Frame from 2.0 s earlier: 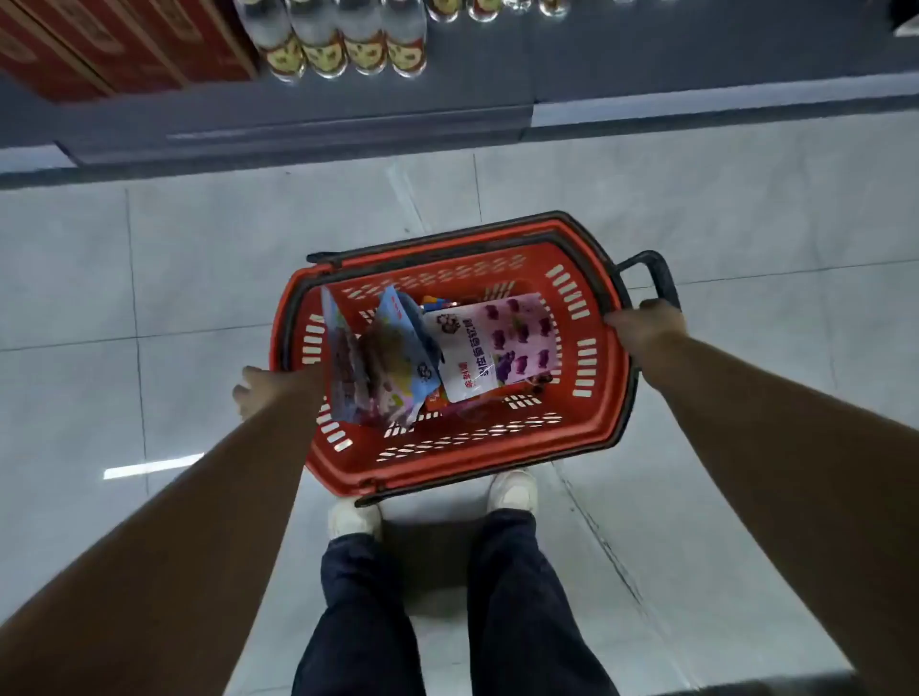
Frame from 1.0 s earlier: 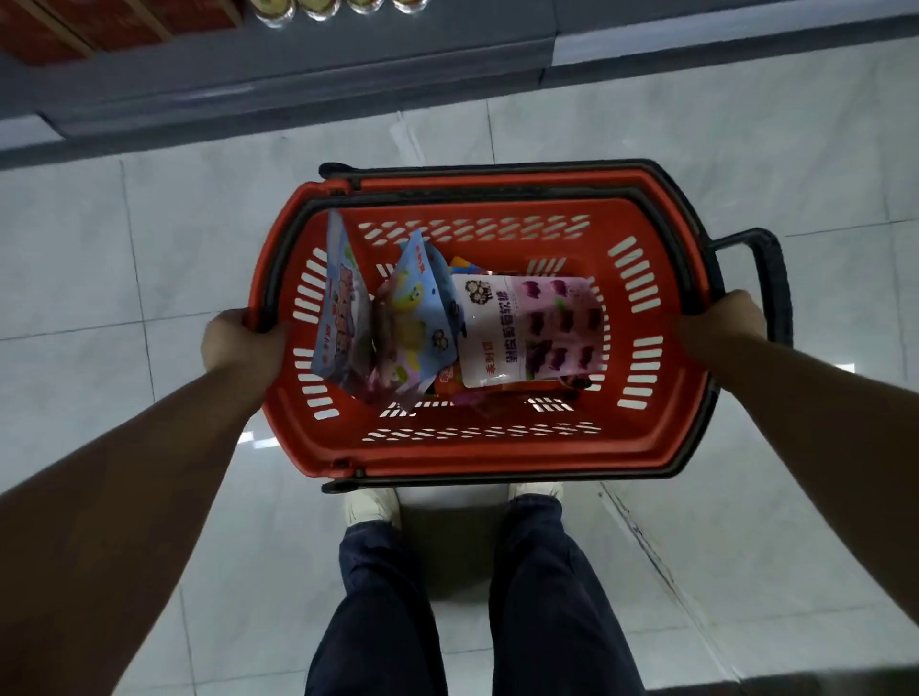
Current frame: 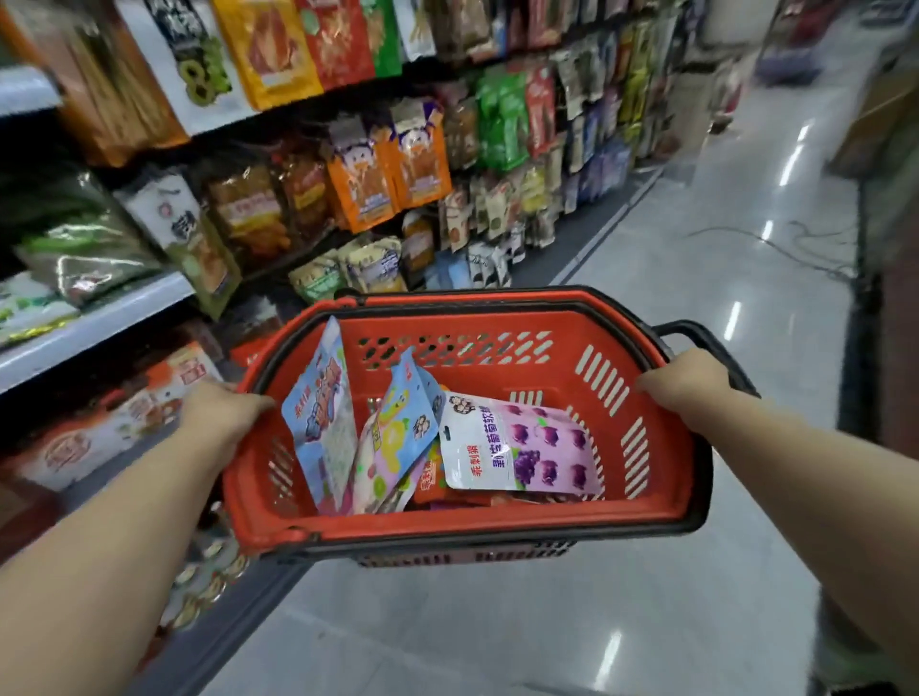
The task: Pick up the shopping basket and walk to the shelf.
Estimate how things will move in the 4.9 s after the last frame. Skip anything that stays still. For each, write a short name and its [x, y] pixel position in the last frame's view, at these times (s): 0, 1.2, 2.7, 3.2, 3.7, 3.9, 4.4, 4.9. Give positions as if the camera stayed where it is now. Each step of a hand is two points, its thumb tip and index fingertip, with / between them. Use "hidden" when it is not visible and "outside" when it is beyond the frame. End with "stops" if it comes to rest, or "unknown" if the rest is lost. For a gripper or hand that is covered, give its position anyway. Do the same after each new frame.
red shopping basket: [468, 423] [713, 156] [809, 44] [803, 34] [779, 30] [771, 31] [750, 36] [728, 57]
blue and pink blind-box candy package: [324, 419] [658, 94] [780, 11] [779, 9] [755, 15] [747, 23] [724, 48] [704, 76]
blue and lilac marshmallow package: [393, 438] [685, 122] [794, 25] [792, 19] [767, 21] [761, 26] [743, 41] [722, 65]
blue and lilac marshmallow package: [429, 402] [702, 137] [798, 35] [791, 29] [764, 31] [753, 36] [722, 53] [701, 79]
white and purple grape gummy package: [518, 446] [745, 187] [823, 55] [815, 45] [787, 42] [775, 42] [748, 47] [727, 68]
left hand: [277, 407]/[266, 409] [621, 112]/[609, 111] [741, 33]/[742, 27] [744, 27]/[736, 30] [728, 28]/[722, 29] [719, 37]/[719, 33] [711, 52]/[713, 50] [697, 78]/[694, 81]
right hand: [635, 381]/[653, 383] [869, 154]/[886, 158] [891, 26]/[897, 24] [867, 14]/[875, 14] [826, 17]/[836, 15] [805, 21]/[813, 19] [750, 35]/[761, 30] [724, 56]/[733, 51]

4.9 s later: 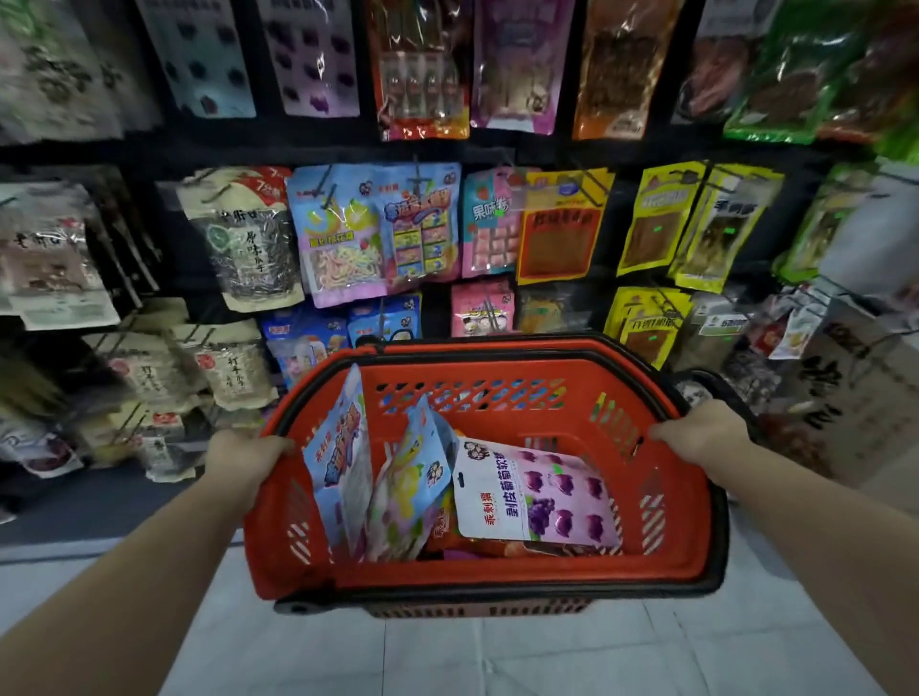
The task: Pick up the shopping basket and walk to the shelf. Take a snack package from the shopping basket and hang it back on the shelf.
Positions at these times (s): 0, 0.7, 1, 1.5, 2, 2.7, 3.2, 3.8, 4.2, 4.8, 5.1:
red shopping basket: [485, 471] [453, 526] [460, 560] [460, 575] stops
blue and pink blind-box candy package: [339, 462] [362, 531] [380, 561] [387, 577] [388, 574] [383, 571] [427, 576] [465, 496] [484, 428] [494, 350] [475, 291]
blue and lilac marshmallow package: [409, 484] [408, 537] [419, 560] [423, 577] stops
blue and lilac marshmallow package: [444, 448] [426, 519] [433, 545] [435, 564] stops
white and purple grape gummy package: [534, 495] [483, 540] [482, 563] [478, 580] stops
left hand: [296, 449]/[284, 453] [333, 536]/[321, 531] [351, 572]/[350, 570] [361, 584]/[356, 584] [376, 591]/[358, 575] [367, 569]/[368, 556] [403, 569]/[397, 528] [445, 488]/[438, 491] [454, 414]/[455, 415] [465, 334]/[459, 328] [443, 272]/[442, 261]
right hand: [643, 430]/[676, 443] [549, 505]/[565, 514] [542, 541]/[555, 545] [534, 561]/[549, 562] [517, 567]/[527, 540] [365, 603]/[385, 587] [443, 595]/[436, 582] [486, 481]/[485, 482] [509, 404]/[506, 404] [524, 321]/[519, 322] [505, 255]/[502, 260]

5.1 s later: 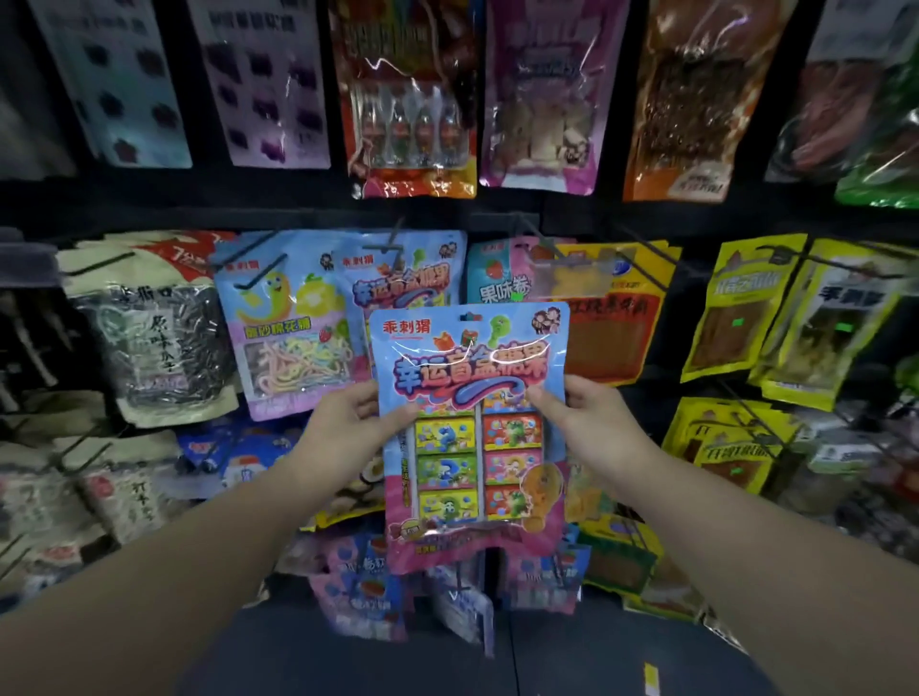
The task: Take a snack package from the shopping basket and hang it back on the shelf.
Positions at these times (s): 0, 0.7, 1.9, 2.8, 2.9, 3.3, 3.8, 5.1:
blue and pink blind-box candy package: [471, 436] [376, 375] [397, 330] [396, 306] stops
left hand: [417, 404]/[417, 383] [329, 344]/[334, 330] [364, 317]/[362, 317] [339, 655]/[331, 638] outside/[333, 695] outside outside outside
right hand: [524, 380]/[519, 383] [436, 334]/[432, 333] [442, 307]/[449, 313] [449, 630]/[449, 596] outside/[455, 661] outside outside outside

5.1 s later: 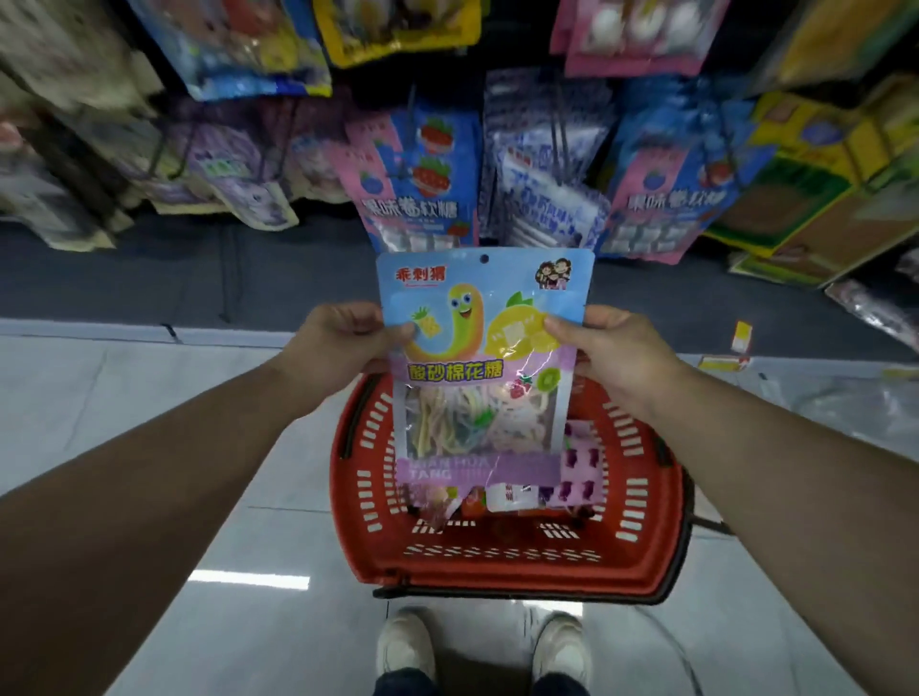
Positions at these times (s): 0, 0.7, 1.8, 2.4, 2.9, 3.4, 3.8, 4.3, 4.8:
blue and lilac marshmallow package: [481, 367] outside outside outside outside outside outside outside outside

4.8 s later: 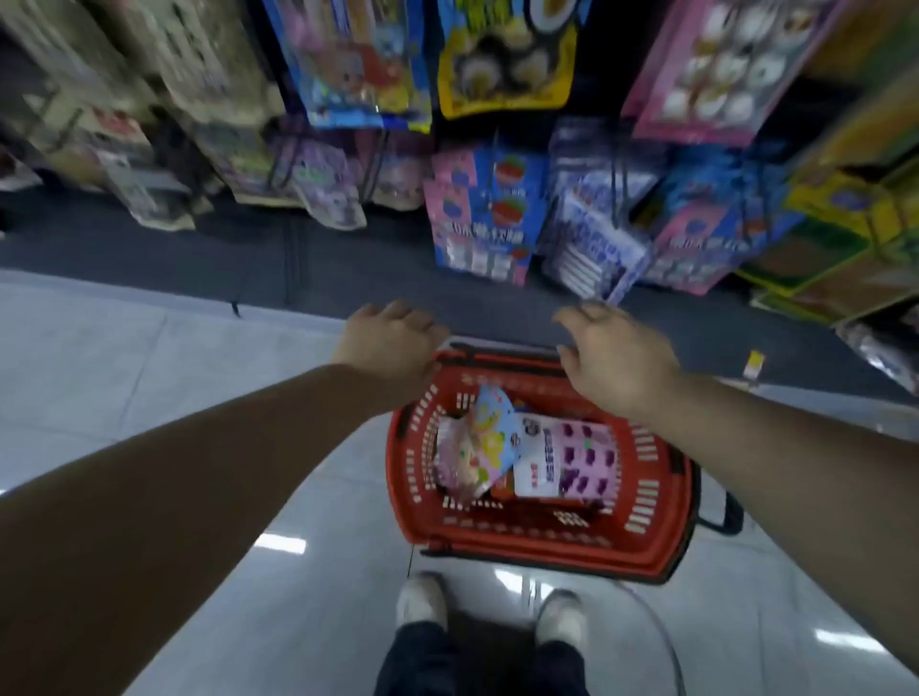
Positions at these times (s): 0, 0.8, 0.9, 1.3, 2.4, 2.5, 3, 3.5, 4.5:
blue and lilac marshmallow package: [478, 443] [487, 439] [490, 440] [509, 434] [637, 47] outside hidden hidden hidden
left hand: [443, 357]/[447, 325] [441, 441]/[444, 433] [444, 436]/[443, 431] [483, 415]/[480, 390] [428, 37]/[410, 86] outside unknown
right hand: [559, 337]/[555, 305] [501, 450]/[501, 451] [507, 456]/[508, 454] [539, 452]/[538, 450] outside outside unknown

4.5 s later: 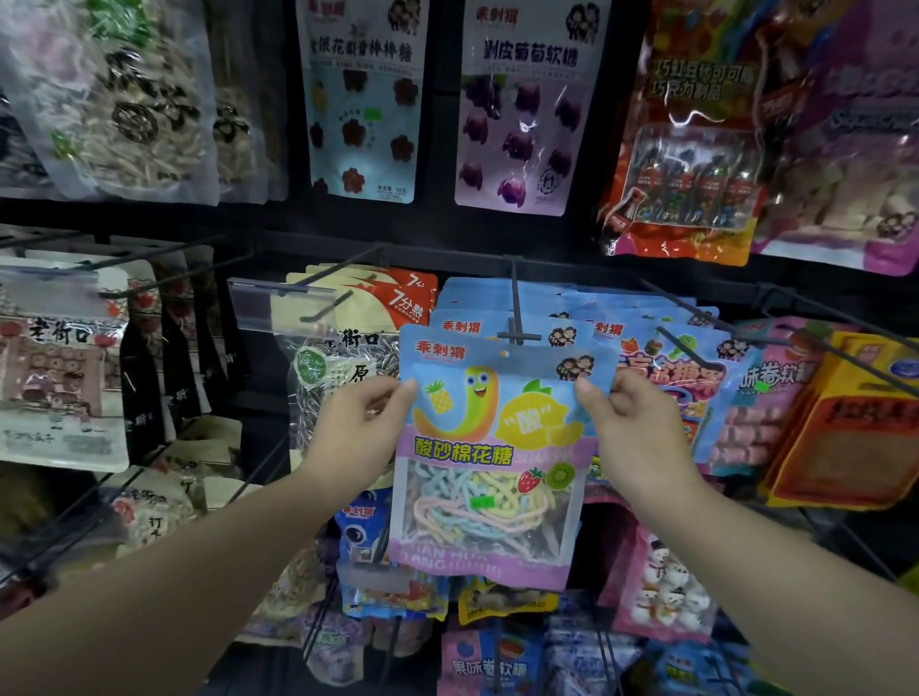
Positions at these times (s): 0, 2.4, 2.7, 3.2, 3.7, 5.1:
blue and lilac marshmallow package: [497, 456] hidden hidden hidden hidden [614, 463]
left hand: [411, 378]/[416, 414] outside outside outside outside [662, 663]/[663, 667]
right hand: [577, 376]/[604, 416] outside outside outside outside [843, 663]/[816, 655]

